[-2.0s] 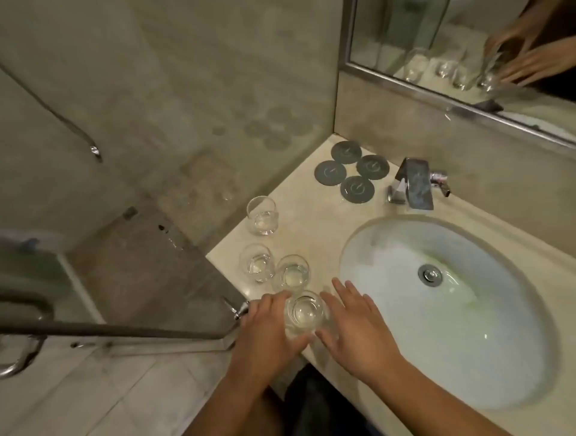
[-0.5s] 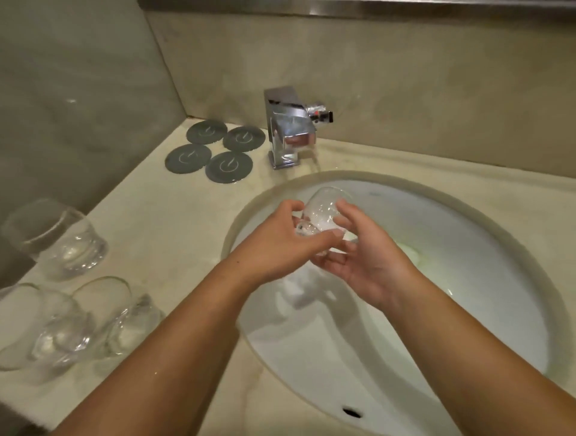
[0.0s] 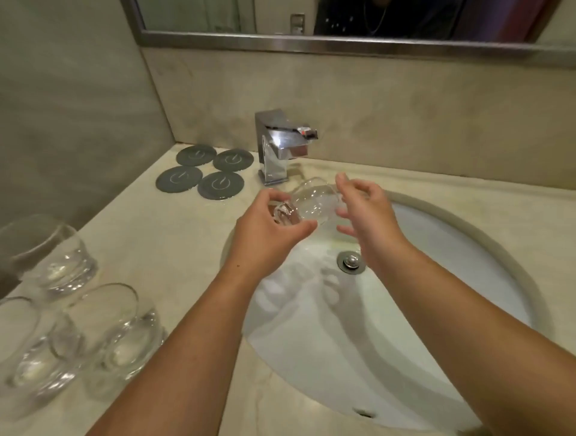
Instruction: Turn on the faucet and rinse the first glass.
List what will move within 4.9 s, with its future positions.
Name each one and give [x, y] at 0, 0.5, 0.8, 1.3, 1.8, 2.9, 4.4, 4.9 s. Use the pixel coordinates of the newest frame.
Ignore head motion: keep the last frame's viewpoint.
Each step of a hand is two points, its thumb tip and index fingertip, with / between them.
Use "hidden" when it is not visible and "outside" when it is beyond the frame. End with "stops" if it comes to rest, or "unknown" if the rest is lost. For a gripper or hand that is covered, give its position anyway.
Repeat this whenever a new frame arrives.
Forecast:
clear drinking glass: [308, 204] [292, 197] [292, 197] [291, 200] [291, 203] [295, 207] [303, 198] [297, 196]
left hand: [317, 219]/[290, 198] [304, 207]/[280, 188] [302, 205]/[279, 186] [301, 211]/[284, 194] [301, 210]/[283, 192] [310, 202]/[278, 173] [281, 180]/[281, 177] [279, 190]/[283, 176]
right hand: [337, 171]/[343, 182] [307, 126]/[309, 132] [315, 127]/[312, 134] [317, 126]/[315, 134] [317, 129]/[315, 136] [283, 239]/[304, 190] [289, 207]/[309, 176] [303, 194]/[308, 183]

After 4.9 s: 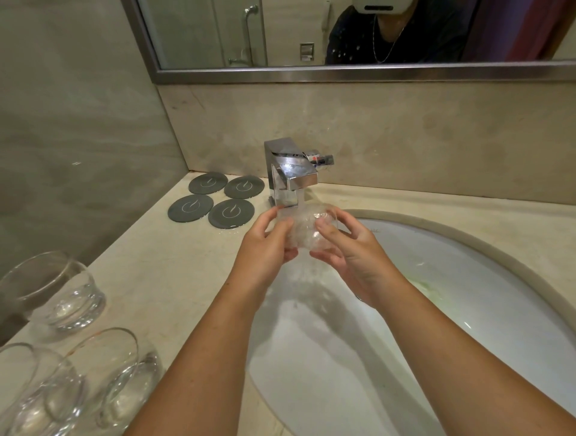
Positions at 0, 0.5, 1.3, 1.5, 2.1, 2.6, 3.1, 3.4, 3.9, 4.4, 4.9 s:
left hand: [289, 219]/[293, 205] [291, 222]/[287, 202] [294, 225]/[293, 203] [285, 219]/[290, 208] [290, 221]/[291, 208] [295, 221]/[291, 198] [300, 222]/[291, 197] [296, 213]/[290, 198] [306, 214]/[297, 196] [313, 221]/[295, 195] [316, 217]/[296, 198]
right hand: [315, 224]/[320, 211] [316, 222]/[320, 211] [317, 220]/[326, 202] [316, 221]/[327, 198] [313, 222]/[325, 200] [317, 215]/[329, 202] [318, 218]/[332, 199] [315, 221]/[331, 197] [323, 213]/[336, 197] [319, 215]/[332, 196] [320, 215]/[331, 194]

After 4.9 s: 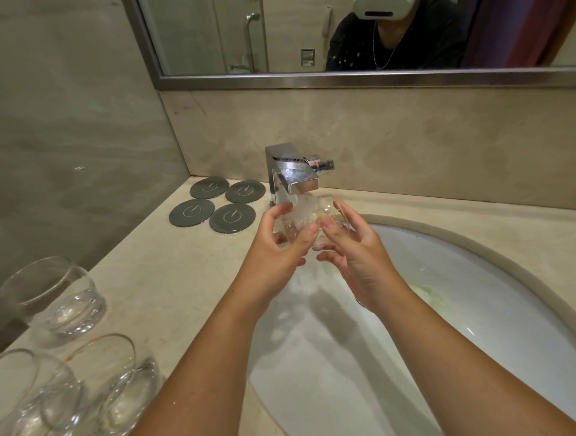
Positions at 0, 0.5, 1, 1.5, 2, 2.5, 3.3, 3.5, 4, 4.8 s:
left hand: [317, 222]/[297, 203] [315, 217]/[298, 200] [307, 218]/[296, 207] [310, 214]/[291, 207] [308, 218]/[290, 208] [314, 222]/[289, 202] [317, 224]/[292, 205] [308, 220]/[293, 210] [315, 224]/[297, 205] [297, 215]/[286, 212]
right hand: [321, 221]/[332, 199] [324, 219]/[321, 210] [316, 224]/[313, 213] [316, 221]/[309, 218] [315, 217]/[307, 222] [317, 215]/[306, 223] [322, 221]/[311, 222] [315, 225]/[306, 217] [321, 215]/[315, 212] [318, 225]/[309, 221]

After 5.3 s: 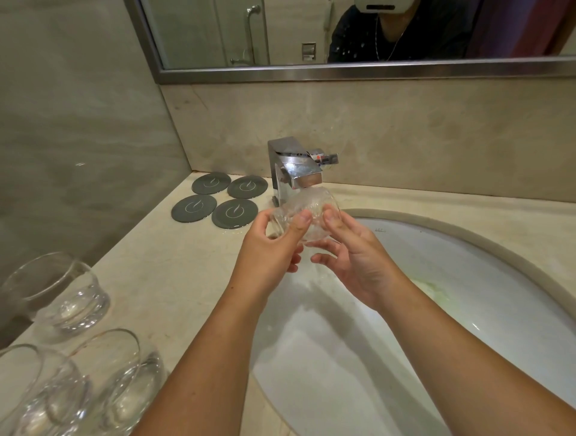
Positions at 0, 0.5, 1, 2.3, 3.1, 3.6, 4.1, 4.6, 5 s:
clear drinking glass: [307, 214] [310, 215] [307, 212] [311, 214] [314, 226] [325, 233] [317, 234] [323, 235] [325, 239]
left hand: [307, 208]/[296, 211] [319, 224]/[295, 202] [293, 204]/[294, 223] [305, 210]/[292, 204] [297, 209]/[307, 228] [315, 219]/[298, 222] [331, 224]/[298, 209] [339, 239]/[304, 209] [343, 238]/[308, 222]
right hand: [323, 215]/[313, 207] [326, 207]/[329, 205] [320, 219]/[325, 208] [321, 222]/[332, 197] [313, 220]/[307, 223] [318, 231]/[319, 223] [320, 243]/[316, 214] [338, 221]/[318, 240] [338, 224]/[319, 238]

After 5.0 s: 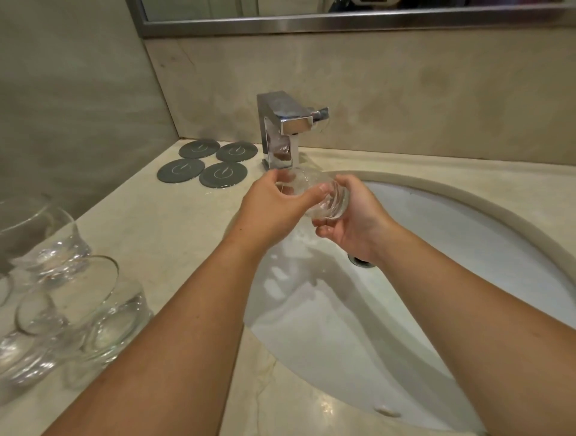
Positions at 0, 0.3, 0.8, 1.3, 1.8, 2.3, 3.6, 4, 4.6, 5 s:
left hand: [333, 186]/[298, 178] [330, 201]/[303, 172] [325, 182]/[291, 173] [333, 194]/[302, 171] [327, 201]/[308, 174] [331, 193]/[301, 171] [328, 179]/[300, 177] [331, 195]/[303, 165] [329, 177]/[299, 176] [334, 191]/[304, 167]
right hand: [328, 180]/[308, 193] [328, 181]/[312, 198] [328, 181]/[312, 189] [331, 176]/[310, 186] [334, 171]/[311, 188] [335, 173]/[321, 168] [334, 171]/[323, 167] [336, 168]/[318, 180] [331, 165]/[318, 170] [336, 167]/[320, 178]

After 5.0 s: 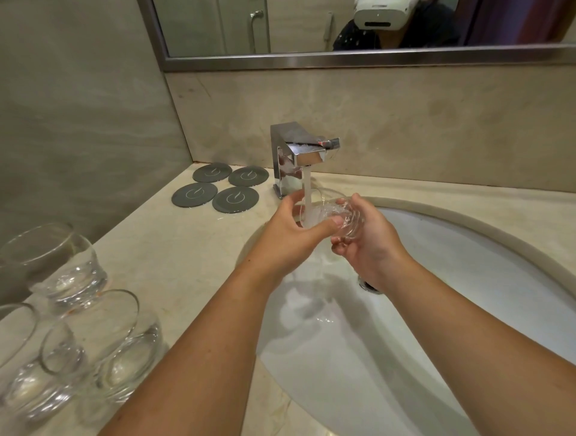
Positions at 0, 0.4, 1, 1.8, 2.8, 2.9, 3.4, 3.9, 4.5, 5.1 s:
left hand: [346, 221]/[315, 194] [340, 219]/[314, 199] [343, 210]/[313, 201] [340, 212]/[313, 198] [346, 216]/[315, 196] [346, 207]/[311, 199] [339, 220]/[314, 191] [341, 216]/[314, 194] [343, 218]/[316, 200] [345, 222]/[316, 199]

